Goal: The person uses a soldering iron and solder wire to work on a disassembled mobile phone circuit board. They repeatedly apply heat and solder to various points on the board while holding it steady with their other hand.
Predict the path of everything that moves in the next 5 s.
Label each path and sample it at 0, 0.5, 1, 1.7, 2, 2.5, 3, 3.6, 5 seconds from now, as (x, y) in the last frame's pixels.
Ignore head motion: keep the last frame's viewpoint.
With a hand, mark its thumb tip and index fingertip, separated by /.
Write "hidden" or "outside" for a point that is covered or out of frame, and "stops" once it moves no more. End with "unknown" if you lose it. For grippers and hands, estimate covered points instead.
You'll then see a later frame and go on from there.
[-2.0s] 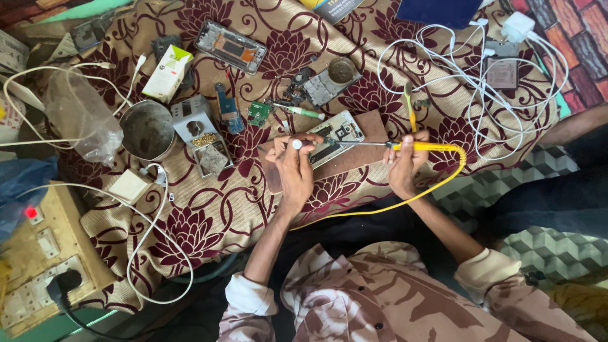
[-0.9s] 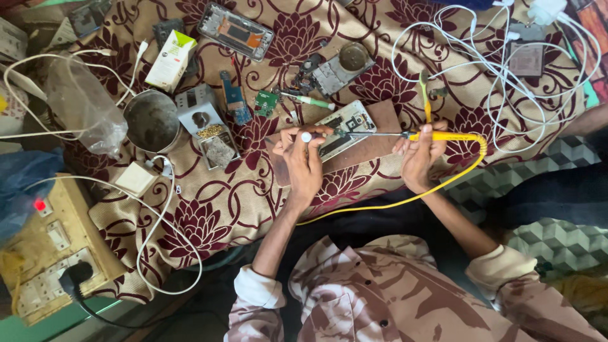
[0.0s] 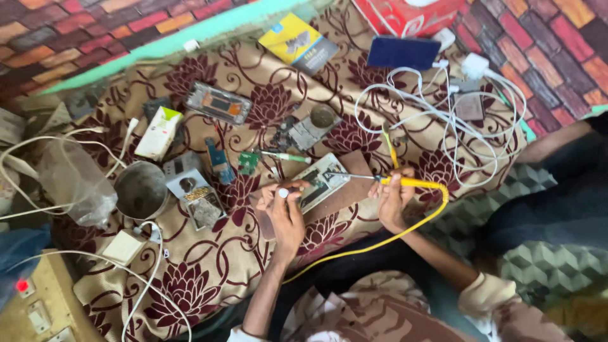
yellow soldering iron: (396, 181) (406, 164) (369, 116) (355, 105) (381, 125) (399, 163) (398, 172) stops
right hand: (398, 175)/(394, 176) (405, 159)/(404, 160) (358, 112)/(362, 113) (344, 102)/(351, 105) (375, 124)/(374, 117) (408, 157)/(392, 159) (408, 163)/(392, 165) (400, 161)/(386, 167) (401, 163)/(389, 167)

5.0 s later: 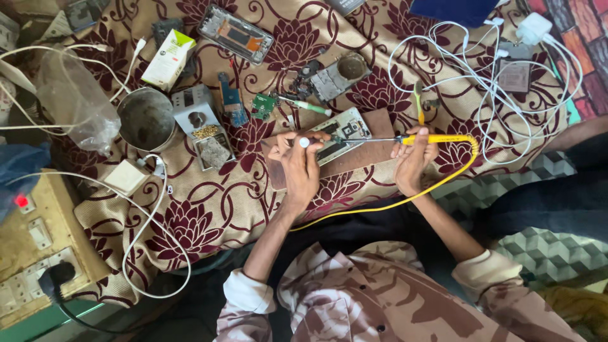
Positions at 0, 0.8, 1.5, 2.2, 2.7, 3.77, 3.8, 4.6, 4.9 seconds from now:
yellow soldering iron: (418, 140) (423, 125) (396, 62) (408, 67) (417, 124) (411, 135) (411, 135) (419, 133) (418, 134)
white-capped solder wire tube: (304, 143) (303, 141) (308, 138) (305, 138) (297, 135) (292, 136) (293, 136) (306, 138) (307, 138)
right hand: (426, 130)/(412, 133) (429, 116)/(413, 119) (392, 50)/(388, 62) (407, 60)/(399, 61) (428, 111)/(415, 120) (416, 121)/(404, 129) (415, 121)/(404, 129) (425, 120)/(410, 127) (422, 119)/(411, 127)

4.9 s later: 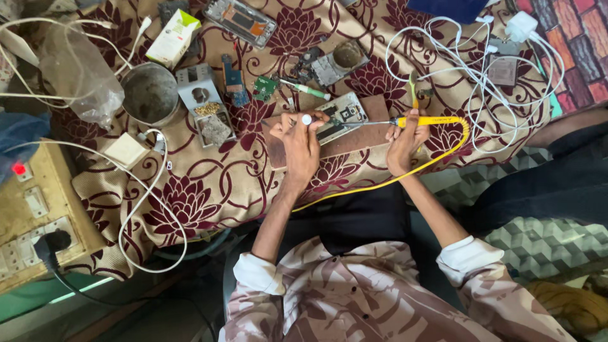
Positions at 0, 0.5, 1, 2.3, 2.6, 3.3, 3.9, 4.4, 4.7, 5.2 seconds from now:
yellow soldering iron: (411, 122) (411, 121) (410, 122) (409, 122) (410, 123) (400, 110) (397, 101) (397, 100) (389, 51) (376, 50)
right hand: (416, 107)/(406, 116) (418, 108)/(404, 114) (415, 111)/(404, 119) (416, 108)/(405, 116) (416, 109)/(405, 117) (393, 99)/(392, 111) (380, 92)/(389, 110) (388, 88)/(392, 98) (375, 40)/(377, 52) (367, 38)/(373, 53)

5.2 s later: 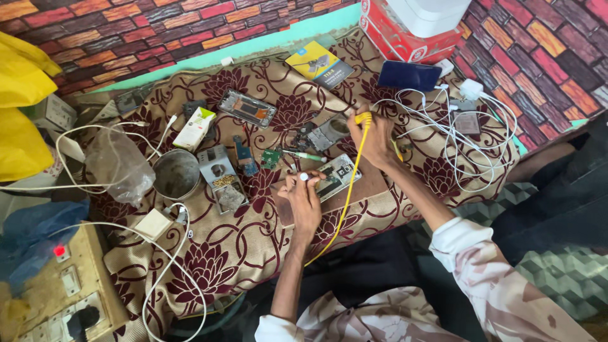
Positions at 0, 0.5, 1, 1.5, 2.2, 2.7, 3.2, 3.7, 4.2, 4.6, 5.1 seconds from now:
yellow soldering iron: (359, 120) (392, 131) (408, 166) (400, 173) (403, 174) (405, 172) (405, 174) (406, 174) (404, 177) stops
white-capped solder wire tube: (303, 177) (301, 177) (293, 175) (483, 176) (384, 190) (321, 199) (311, 194) (304, 189) (299, 184) (295, 176) (293, 183)
left hand: (311, 181)/(320, 177) (309, 181)/(317, 176) (302, 180)/(307, 175) (481, 193)/(492, 184) (421, 156)/(419, 166) (337, 195)/(343, 184) (304, 203)/(316, 187) (312, 197)/(302, 182) (309, 182)/(315, 178) (305, 174)/(306, 168) (302, 181)/(304, 171)
right hand: (350, 112)/(356, 122) (385, 128)/(383, 125) (412, 153)/(404, 162) (401, 160)/(394, 165) (406, 155)/(397, 161) (410, 159)/(400, 164) (412, 164)/(400, 165) (413, 165)/(399, 167) (410, 166)/(400, 169) (404, 167)/(393, 171) (409, 169)/(397, 171)

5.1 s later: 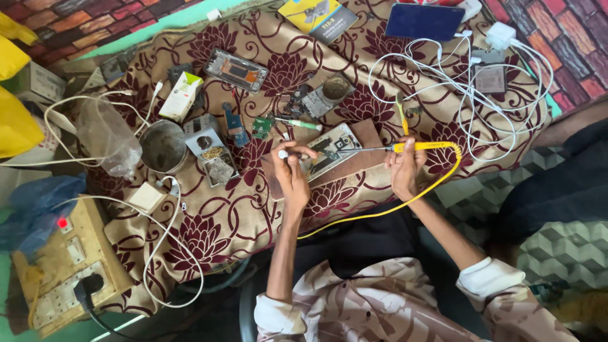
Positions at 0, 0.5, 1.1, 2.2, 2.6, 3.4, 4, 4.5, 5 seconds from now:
white-capped solder wire tube: (283, 155) (288, 150) (293, 145) hidden hidden (316, 166) (487, 191) (437, 211) (394, 229)
left hand: (293, 153)/(296, 141) (295, 149)/(300, 140) (302, 145)/(307, 135) (301, 170)/(305, 162) (304, 171)/(308, 172) (333, 163)/(356, 155) (547, 233)/(530, 206) (427, 259)/(420, 253) (353, 278)/(349, 276)

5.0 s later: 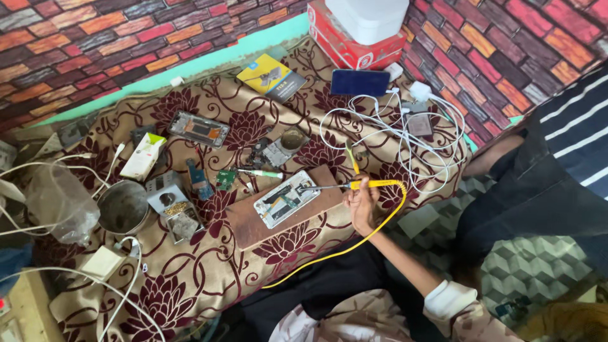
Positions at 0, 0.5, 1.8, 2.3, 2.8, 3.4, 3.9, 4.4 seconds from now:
yellow soldering iron: (363, 184) (365, 183) (363, 184) (361, 187) (359, 190) (358, 190) (358, 193) (340, 189)
white-capped solder wire tube: (352, 264) (321, 284) (288, 209) (258, 190) (262, 191) (267, 190) stops
left hand: (329, 324)/(325, 322) (301, 260)/(308, 238) (289, 215)/(295, 210) (263, 191)/(268, 189) (265, 194)/(271, 191) (268, 196)/(275, 190) (267, 197)/(273, 192) (271, 201)/(276, 195)
right hand: (368, 177)/(357, 177) (371, 173)/(359, 173) (369, 175)/(357, 175) (363, 176)/(353, 176) (356, 178)/(348, 182) (355, 179)/(348, 184) (354, 184)/(351, 192) (323, 185)/(334, 196)

